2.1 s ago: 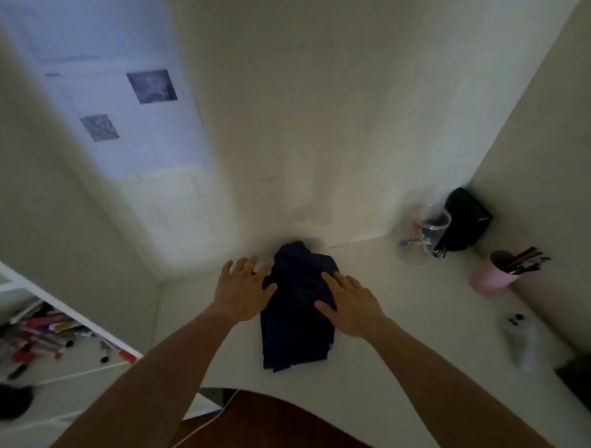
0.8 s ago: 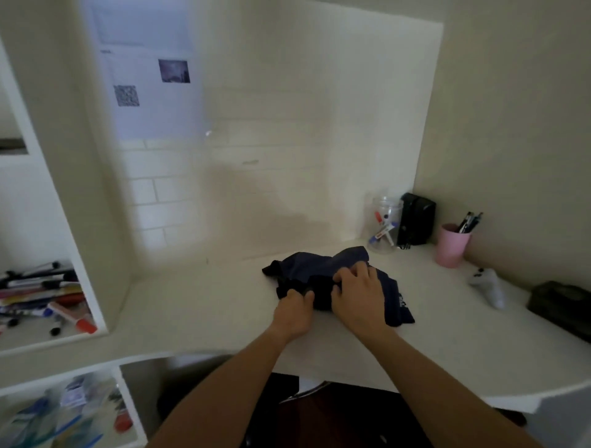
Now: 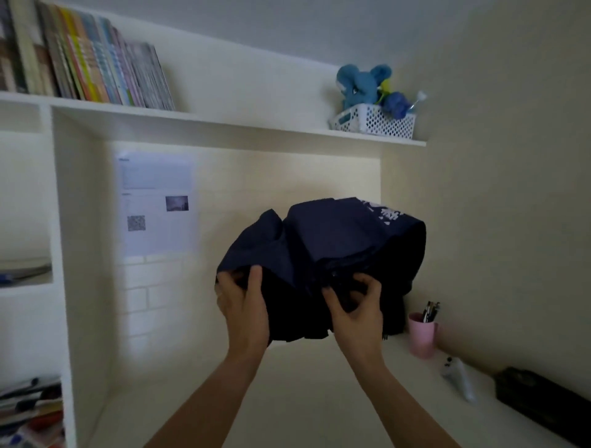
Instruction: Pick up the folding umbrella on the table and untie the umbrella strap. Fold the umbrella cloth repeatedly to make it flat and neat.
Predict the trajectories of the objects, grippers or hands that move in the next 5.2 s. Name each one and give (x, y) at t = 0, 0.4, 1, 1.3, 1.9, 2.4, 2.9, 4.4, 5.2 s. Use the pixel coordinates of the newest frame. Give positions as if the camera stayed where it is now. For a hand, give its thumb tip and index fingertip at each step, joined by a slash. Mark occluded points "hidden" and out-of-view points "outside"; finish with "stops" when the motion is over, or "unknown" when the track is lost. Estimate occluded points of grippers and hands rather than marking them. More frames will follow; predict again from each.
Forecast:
navy blue folding umbrella: (321, 259) (356, 223) (364, 216) (370, 232) (296, 353) (286, 375) (293, 377) (276, 353) (275, 380)
left hand: (256, 265)/(250, 260) (219, 266)/(230, 283) (237, 226)/(242, 219) (219, 213)/(243, 230) (247, 285)/(252, 297) (258, 315)/(254, 328) (310, 398)/(279, 398) (236, 359)/(239, 368) (269, 421)/(258, 406)
right hand: (331, 289)/(352, 278) (369, 275)/(359, 274) (382, 279)/(376, 288) (382, 289)/(362, 286) (294, 386)/(294, 382) (295, 384)/(314, 386) (308, 315)/(296, 310) (297, 305)/(293, 304) outside

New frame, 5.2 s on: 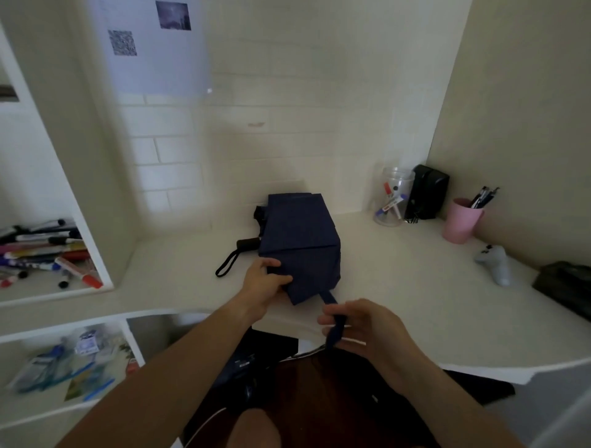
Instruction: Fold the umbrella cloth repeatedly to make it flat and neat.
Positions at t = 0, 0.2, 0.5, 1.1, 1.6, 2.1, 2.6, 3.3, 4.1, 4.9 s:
navy blue folding umbrella: (300, 245) (299, 251) (299, 254) (297, 255) (295, 259) (296, 262) (297, 257) (296, 256) (299, 263) (296, 263)
left hand: (291, 280)/(281, 266) (289, 283)/(288, 269) (291, 298)/(283, 274) (288, 303)/(280, 273) (286, 303)/(277, 284) (282, 312)/(287, 284) (280, 225)/(273, 227) (283, 267)/(285, 268) (285, 279)/(288, 263) (282, 308)/(283, 274)
right hand: (344, 317)/(325, 312) (339, 355)/(320, 335) (329, 393)/(322, 368) (326, 286)/(338, 278) (302, 293)/(297, 272) (316, 304)/(312, 279) (320, 222)/(334, 211) (329, 276)/(330, 268) (330, 313)/(324, 310) (319, 297)/(316, 277)

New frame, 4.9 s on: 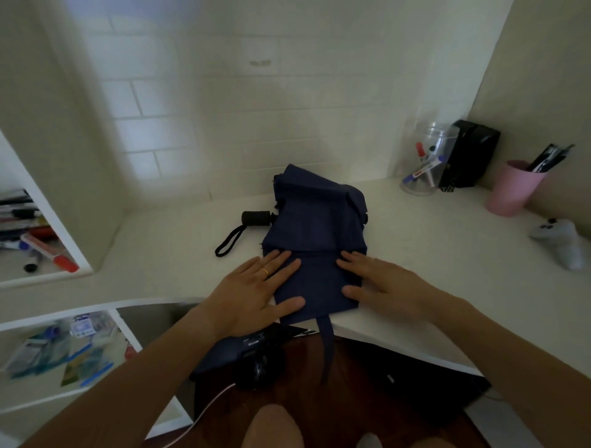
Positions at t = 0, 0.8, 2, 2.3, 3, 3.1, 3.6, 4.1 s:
left hand: (298, 300)/(298, 256) (293, 246)/(284, 229) (293, 255)/(294, 248) (300, 270)/(302, 266) (286, 250)/(287, 232) (293, 260)/(294, 239) (300, 288)/(299, 259) (296, 287)/(291, 267)
right hand: (345, 285)/(339, 258) (349, 182)/(351, 161) (363, 256)/(366, 242) (371, 267)/(371, 256) (368, 306)/(366, 306) (369, 307)/(367, 308) (368, 248)/(381, 238) (338, 302)/(332, 260)

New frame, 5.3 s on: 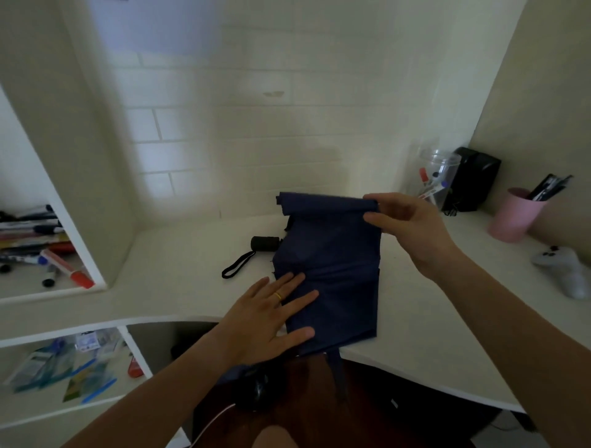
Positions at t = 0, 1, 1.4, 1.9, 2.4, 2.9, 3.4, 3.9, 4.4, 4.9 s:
navy blue folding umbrella: (330, 268) (331, 273) (328, 275) (326, 269) (326, 275) (327, 271) (328, 279) (331, 279) stops
left hand: (310, 329)/(316, 288) (301, 274)/(280, 276) (308, 327)/(299, 296) (313, 333)/(300, 301) (319, 333)/(318, 293) (319, 327)/(320, 287) (318, 325)/(319, 287) (289, 311)/(297, 289) (291, 289)/(300, 269) (300, 303)/(308, 284)
right hand: (368, 218)/(366, 200) (381, 328)/(379, 326) (382, 337)/(376, 330) (341, 321)/(332, 285) (352, 334)/(343, 295) (349, 221)/(355, 196) (375, 274)/(372, 268) (377, 319)/(368, 302) (385, 322)/(375, 299) (381, 334)/(381, 332)

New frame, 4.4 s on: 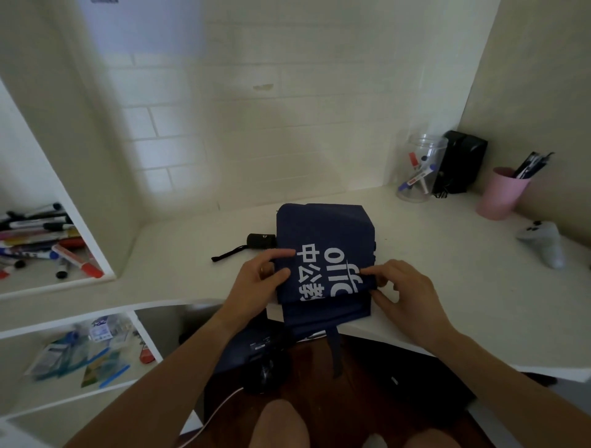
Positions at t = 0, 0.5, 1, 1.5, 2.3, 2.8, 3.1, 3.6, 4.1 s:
left hand: (286, 269)/(293, 251) (295, 282)/(301, 264) (297, 285)/(303, 261) (314, 279)/(319, 259) (313, 309)/(316, 272) (313, 308)/(315, 271) (315, 307)/(314, 274) (302, 259)/(296, 255) (317, 263)/(301, 228)
right hand: (374, 295)/(363, 275) (371, 307)/(370, 304) (331, 289)/(325, 265) (329, 310)/(328, 265) (355, 213)/(364, 197) (355, 232)/(358, 200) (360, 300)/(357, 268) (360, 307)/(356, 273) (360, 306)/(363, 261)

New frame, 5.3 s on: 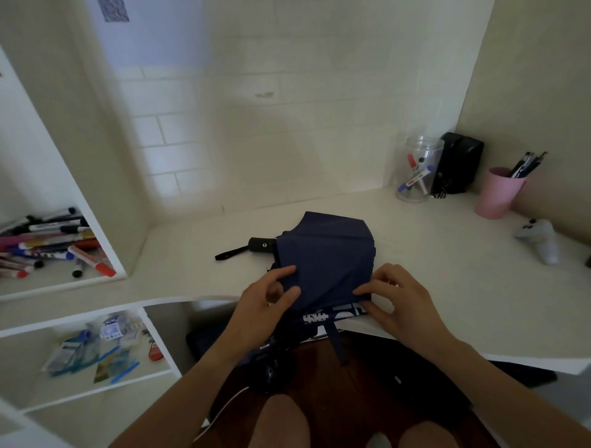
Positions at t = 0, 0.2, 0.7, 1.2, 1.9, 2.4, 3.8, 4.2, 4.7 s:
navy blue folding umbrella: (324, 263) (324, 263) (326, 265) (321, 256) (322, 248) (321, 240) (319, 258) (312, 256) (317, 250)
left hand: (297, 289)/(294, 266) (294, 296)/(297, 270) (319, 297)/(325, 264) (313, 297)/(324, 267) (295, 287)/(304, 256) (297, 286)/(305, 257) (295, 271)/(295, 257) (293, 277)/(295, 256) (313, 272)/(320, 249)
right hand: (362, 305)/(358, 292) (367, 308)/(364, 307) (367, 315)/(364, 316) (329, 292)/(327, 257) (345, 206)/(360, 205) (357, 198)/(360, 196) (350, 275)/(351, 266) (334, 252)/(336, 234) (321, 288)/(322, 255)

